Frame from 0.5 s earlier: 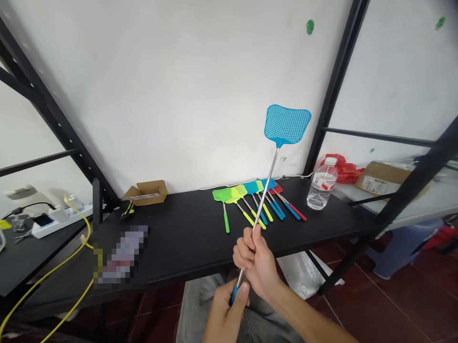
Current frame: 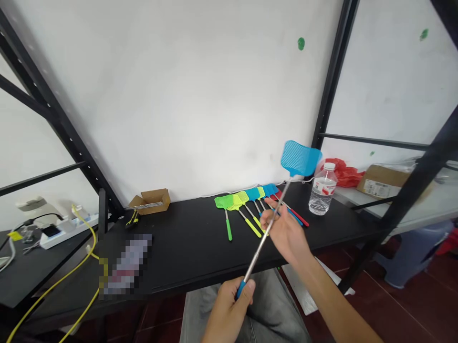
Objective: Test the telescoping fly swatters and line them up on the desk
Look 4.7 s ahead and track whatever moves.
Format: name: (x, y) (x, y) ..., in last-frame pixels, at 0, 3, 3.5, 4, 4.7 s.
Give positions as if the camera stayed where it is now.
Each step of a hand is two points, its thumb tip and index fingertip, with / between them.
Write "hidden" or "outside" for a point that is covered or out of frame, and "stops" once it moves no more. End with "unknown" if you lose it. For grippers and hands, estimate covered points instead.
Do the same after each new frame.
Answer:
blue telescoping fly swatter: (275, 215) (215, 223) (214, 225) (213, 222) (203, 221)
green fly swatter: (227, 215) (227, 215) (227, 215) (227, 215) (209, 218)
red fly swatter: (290, 207) (290, 207) (290, 207) (284, 205) (233, 216)
left hand: (253, 281)/(250, 306) (226, 239)/(225, 234) (228, 240)/(226, 236) (224, 241)/(226, 234) (224, 242)/(221, 227)

